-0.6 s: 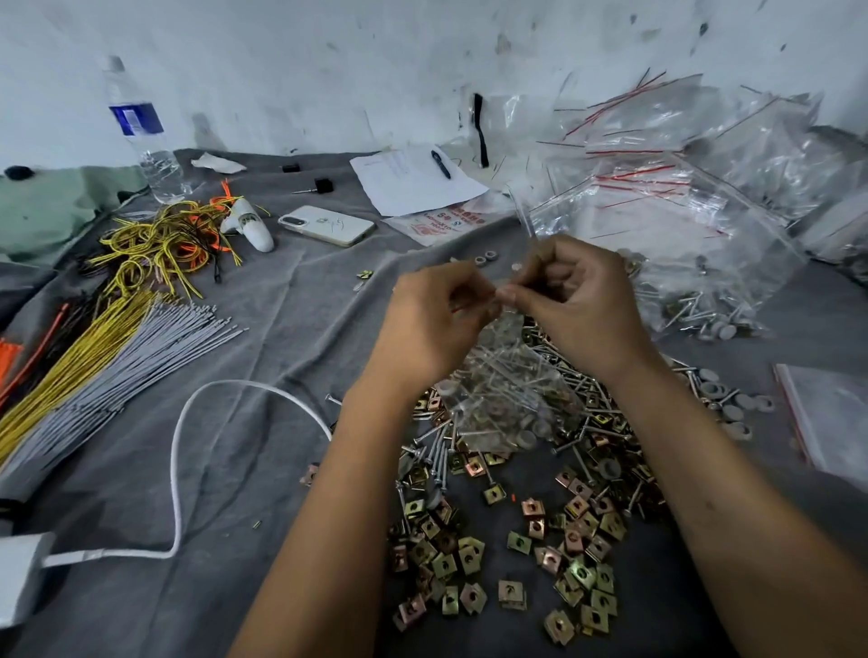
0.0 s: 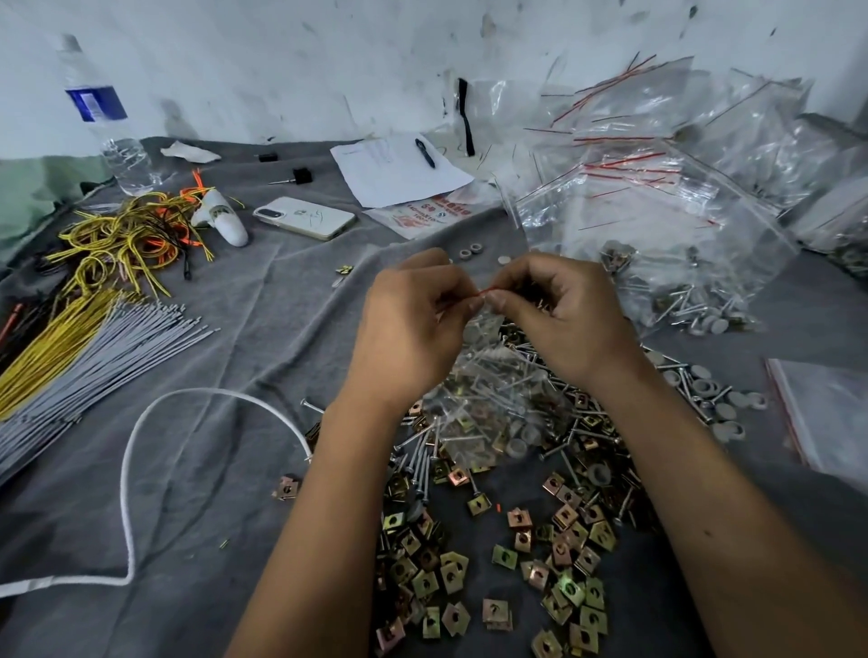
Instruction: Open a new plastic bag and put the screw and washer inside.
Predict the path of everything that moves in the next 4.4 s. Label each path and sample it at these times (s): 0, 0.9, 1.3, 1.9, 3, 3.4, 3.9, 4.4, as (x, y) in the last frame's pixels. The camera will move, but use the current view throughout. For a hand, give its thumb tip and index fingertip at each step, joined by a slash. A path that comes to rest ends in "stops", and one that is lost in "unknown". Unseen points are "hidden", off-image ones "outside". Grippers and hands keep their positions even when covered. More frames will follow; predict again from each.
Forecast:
small clear zip bag with red seal, filled with screws and washers: (494, 387) (499, 379) (503, 377) (500, 377) (496, 391) (495, 392) (505, 375) (644, 284)
left hand: (474, 301)/(471, 311) (458, 307)/(452, 316) (454, 310)/(453, 314) (459, 314)/(461, 298) (483, 323)/(474, 324) (482, 323)/(474, 327) (477, 304)/(469, 317) (616, 226)/(576, 249)
right hand: (489, 295)/(489, 290) (510, 293)/(511, 291) (517, 289)/(518, 283) (510, 293)/(513, 290) (487, 316)/(488, 303) (490, 319)/(490, 313) (532, 269)/(535, 286) (742, 174)/(724, 204)

